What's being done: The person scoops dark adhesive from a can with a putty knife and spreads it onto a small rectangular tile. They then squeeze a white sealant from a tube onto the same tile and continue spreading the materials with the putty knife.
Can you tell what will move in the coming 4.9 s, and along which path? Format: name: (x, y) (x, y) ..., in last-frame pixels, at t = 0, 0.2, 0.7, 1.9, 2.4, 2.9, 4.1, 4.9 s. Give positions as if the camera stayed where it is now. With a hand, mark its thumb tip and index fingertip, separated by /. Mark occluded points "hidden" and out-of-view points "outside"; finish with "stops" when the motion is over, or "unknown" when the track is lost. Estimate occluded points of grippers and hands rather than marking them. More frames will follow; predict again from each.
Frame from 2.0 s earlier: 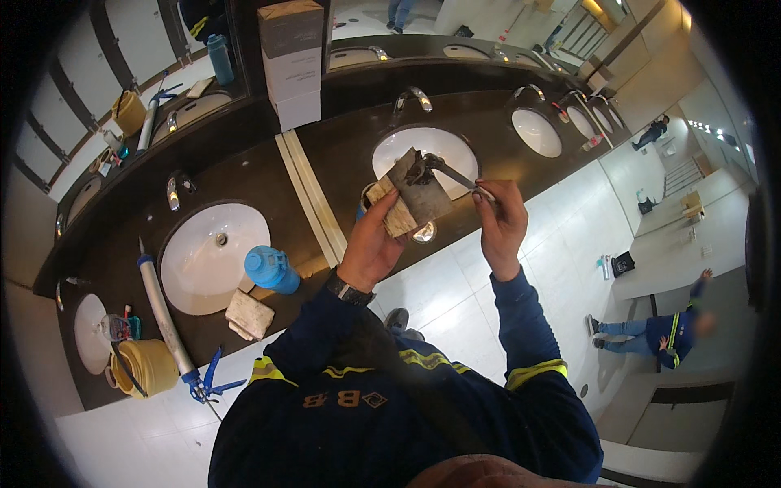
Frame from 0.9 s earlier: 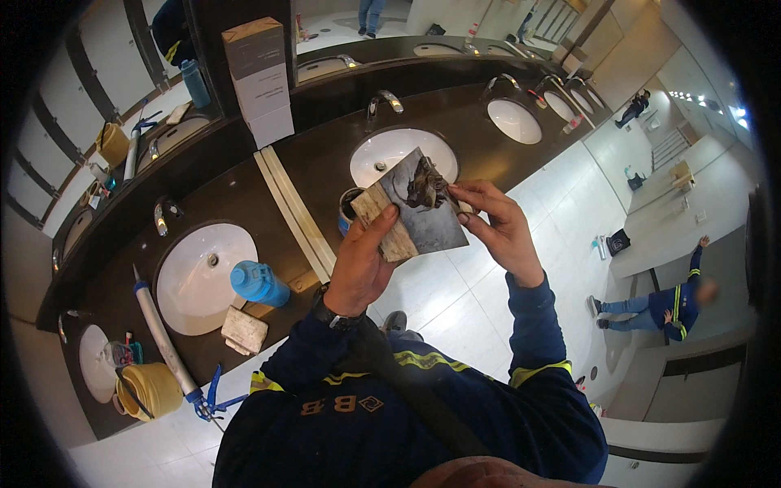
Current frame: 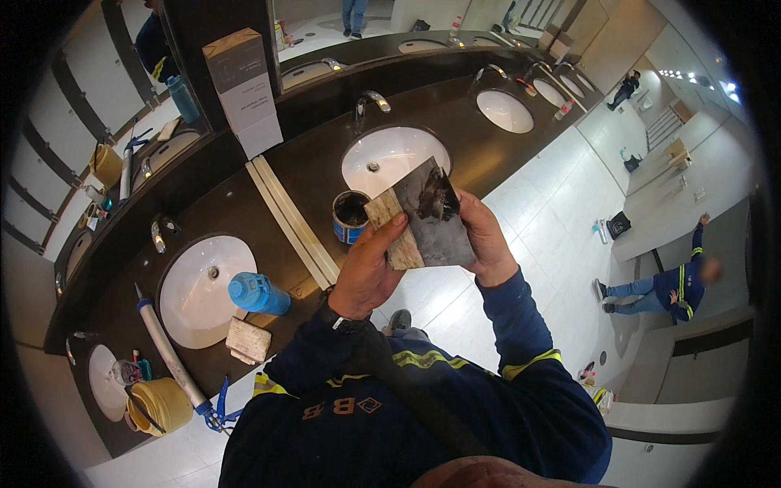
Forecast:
wide metal scraper with wooden grip: (421, 217) (421, 219) (416, 229) (390, 204) (417, 233) (409, 231) (389, 235) (425, 240)
narrow putty knife: hidden hidden (462, 189) (440, 217) (496, 205) (442, 211) (452, 230) (456, 217)
left hand: (395, 213)/(413, 197) (396, 215)/(412, 198) (392, 234)/(404, 212) (385, 222)/(387, 201) (407, 248)/(407, 221) (378, 223)/(397, 209) (378, 233)/(377, 226) (396, 235)/(417, 219)
right hand: (453, 191)/(428, 187) (454, 193)/(425, 191) (471, 185)/(459, 195) (456, 224)/(450, 221) (512, 209)/(496, 208) (461, 240)/(445, 217) (459, 262)/(450, 234) (459, 240)/(447, 214)

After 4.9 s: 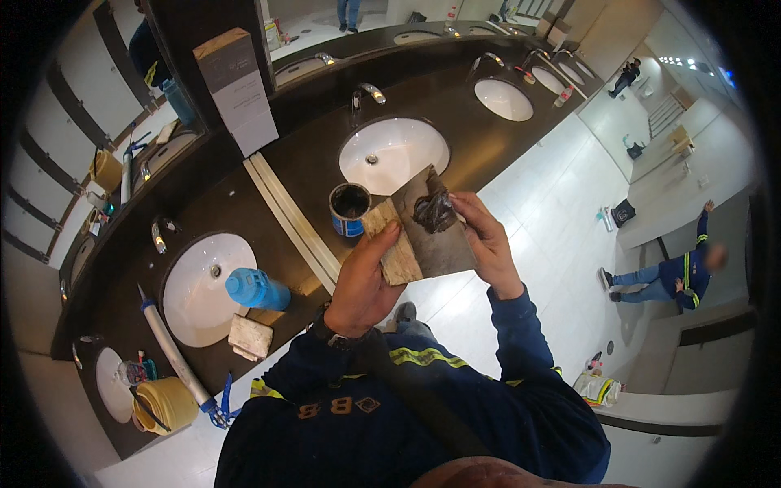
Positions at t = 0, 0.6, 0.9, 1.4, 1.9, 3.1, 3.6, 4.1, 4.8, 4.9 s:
wide metal scraper with wooden grip: (419, 229) (444, 225) (448, 238) (396, 202) (439, 243) (405, 234) (415, 207) (406, 218) (423, 216) (427, 218)
narrow putty knife: (450, 205) (479, 180) (472, 194) (494, 226) (477, 208) (497, 196) (448, 227) (486, 204) (467, 193) (470, 196)
left hand: (387, 225)/(410, 208) (405, 217)/(432, 204) (411, 224)/(437, 213) (368, 215)/(366, 189) (405, 229)/(421, 216) (379, 242)/(375, 214) (408, 238)/(398, 194) (389, 238)/(384, 205) (385, 207)/(412, 190) (390, 209)/(416, 192)
right hand: (455, 229)/(441, 202) (466, 227)/(463, 186) (451, 231)/(448, 196) (513, 212)/(494, 219) (478, 195)/(454, 202) (515, 204)/(513, 186) (461, 228)/(451, 228) (498, 213)/(488, 200) (485, 220)/(469, 196) (485, 221)/(471, 199)

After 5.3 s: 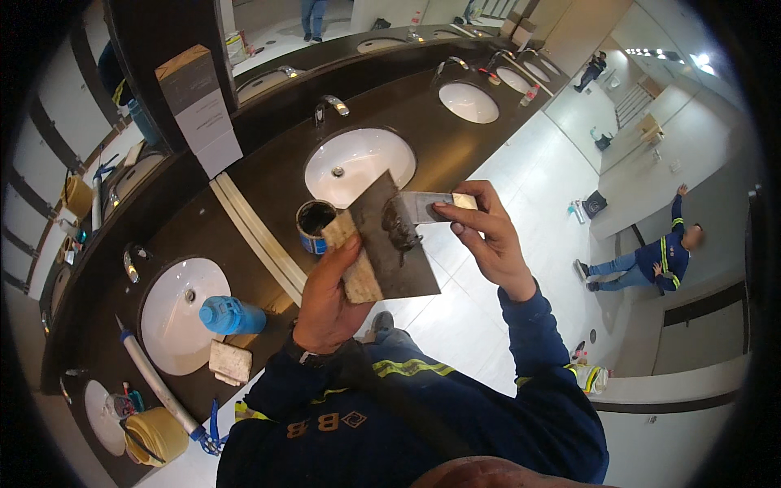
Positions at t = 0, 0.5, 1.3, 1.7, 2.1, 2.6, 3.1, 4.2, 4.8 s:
wide metal scraper with wooden grip: (381, 242) (348, 222) (239, 218) (254, 253) (247, 259) (242, 260) (336, 223) (587, 344) (629, 367)
narrow putty knife: (437, 206) (451, 189) (374, 192) (335, 208) (340, 200) (346, 188) (353, 188) (612, 342) (637, 343)
left hand: (345, 237)/(369, 216) (321, 228)/(329, 210) (252, 251)/(221, 231) (262, 287)/(237, 256) (232, 274)/(226, 262) (240, 279)/(226, 263) (306, 229)/(324, 211) (585, 332)/(589, 328) (634, 360)/(631, 352)
right hand: (456, 228)/(440, 208) (479, 218)/(448, 196) (392, 202)/(376, 191) (352, 213)/(337, 205) (355, 205)/(340, 197) (359, 194)/(347, 184) (381, 215)/(361, 190) (618, 343)/(608, 340) (639, 354)/(633, 352)

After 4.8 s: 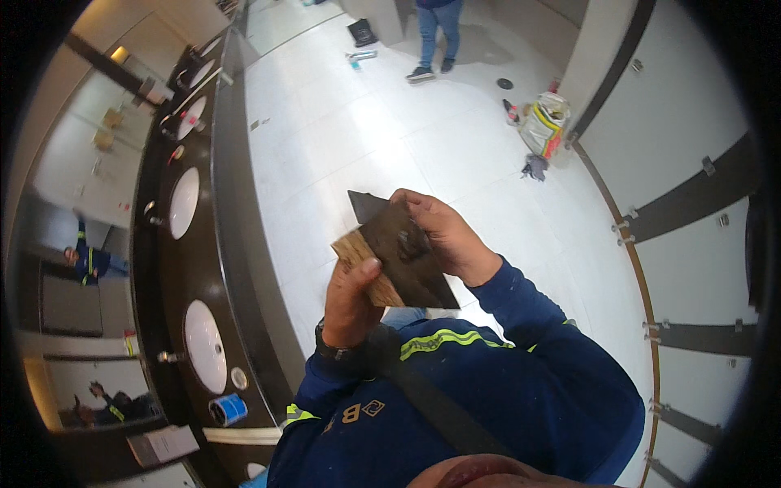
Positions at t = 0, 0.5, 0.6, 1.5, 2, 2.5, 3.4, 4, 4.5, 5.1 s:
wide metal scraper with wooden grip: (394, 256) (412, 88) (428, 71) (547, 24) (526, 20) (495, 64) (528, 79) (538, 78) (554, 90) (567, 102)
narrow putty knife: (367, 205) (431, 64) (433, 34) (566, 24) hidden hidden hidden hidden hidden hidden
small white tube with blue cap: hidden hidden hidden hidden hidden hidden hidden (534, 97) (555, 102) (571, 111)
left hand: (368, 261)/(381, 224) (385, 84)/(407, 76) (403, 67)/(425, 61) (537, 15)/(546, 16) (518, 13)/(521, 16) (494, 59)/(490, 64) (527, 76)/(523, 80) (539, 80)/(532, 78) (558, 95)/(549, 91) (573, 108)/(564, 106)
right hand: (399, 196)/(388, 210) (439, 70)/(428, 52) (442, 59)/(433, 40) (573, 34)/(569, 33) (550, 37)/(545, 37) (554, 121)/(556, 120) (552, 126)/(551, 125) (541, 101)/(529, 94) (560, 106)/(547, 101) (573, 107)/(568, 117)

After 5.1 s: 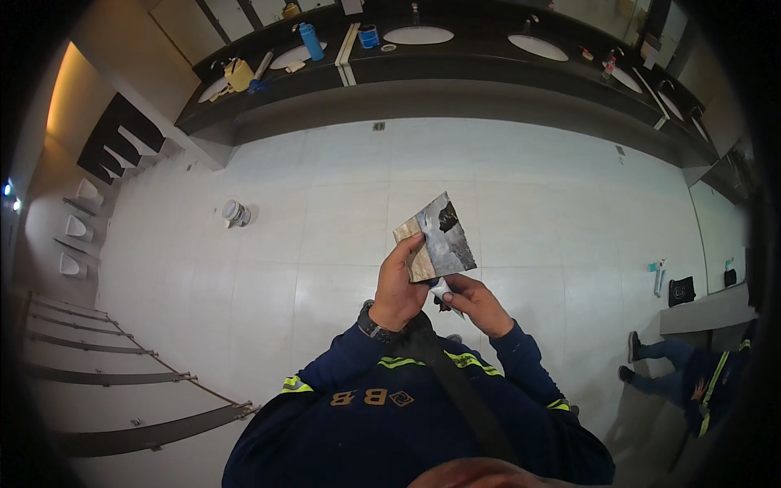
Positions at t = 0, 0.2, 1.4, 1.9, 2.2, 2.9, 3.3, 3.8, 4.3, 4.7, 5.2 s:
wide metal scraper with wooden grip: (436, 239) (429, 233) (275, 125) (292, 70) (303, 63) (329, 27) (358, 12) (380, 14) stops
small white tube with blue cap: (441, 292) (439, 288) (327, 157) (391, 98) (399, 86) (365, 35) (381, 20) (376, 25) stops
left hand: (416, 234)/(430, 226) (409, 230)/(425, 221) (255, 128)/(265, 120) (275, 72)/(284, 67) (289, 63)/(297, 59) (319, 25)/(327, 24) (348, 7)/(357, 7) (371, 7)/(382, 9) (368, 7)/(378, 7) (367, 10)/(377, 11) (370, 11)/(379, 13)
right hand: (443, 294)/(434, 284) (437, 294)/(433, 277) (320, 155)/(322, 153) (391, 93)/(391, 94) (399, 82)/(399, 83) (368, 31)/(366, 34) (378, 19)/(383, 19) (368, 27)/(377, 25) (374, 25)/(370, 33) (368, 26)/(376, 22) (374, 27)/(377, 31)

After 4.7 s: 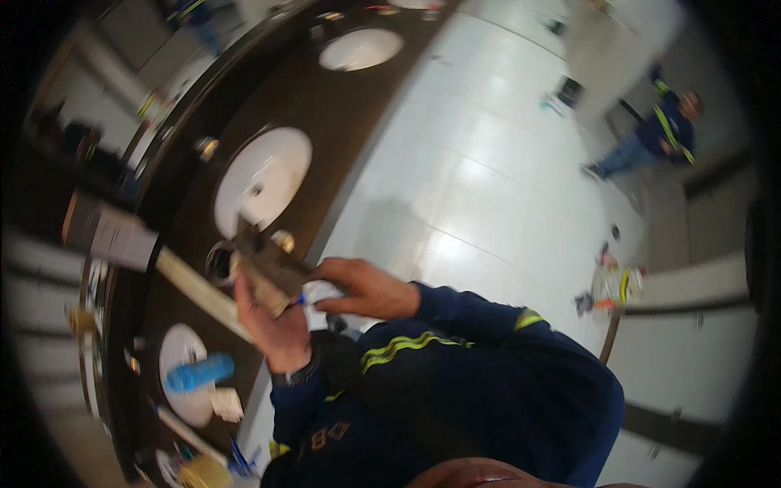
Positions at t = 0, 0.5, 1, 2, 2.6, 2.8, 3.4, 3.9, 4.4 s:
wide metal scraper with wooden grip: (269, 265) (264, 258) (302, 254) (288, 261) (305, 269) (308, 269) stops
small white tube with blue cap: (320, 293) (324, 295) (340, 292) (339, 296) (367, 196) (350, 195) (345, 203) stops
left hand: (238, 275)/(248, 247) (242, 267)/(250, 244) (264, 264)/(275, 239) (258, 266)/(268, 242) (267, 276)/(275, 258) (272, 275)/(280, 259) (278, 268)/(289, 255) (281, 272)/(293, 257) (281, 273)/(294, 259)
right hand: (324, 308)/(310, 278) (327, 293)/(318, 283) (343, 297)/(329, 279) (339, 312)/(330, 277) (361, 215)/(353, 186) (353, 211)/(338, 184) (353, 214)/(335, 192) (356, 210)/(337, 194) (362, 209)/(339, 196)

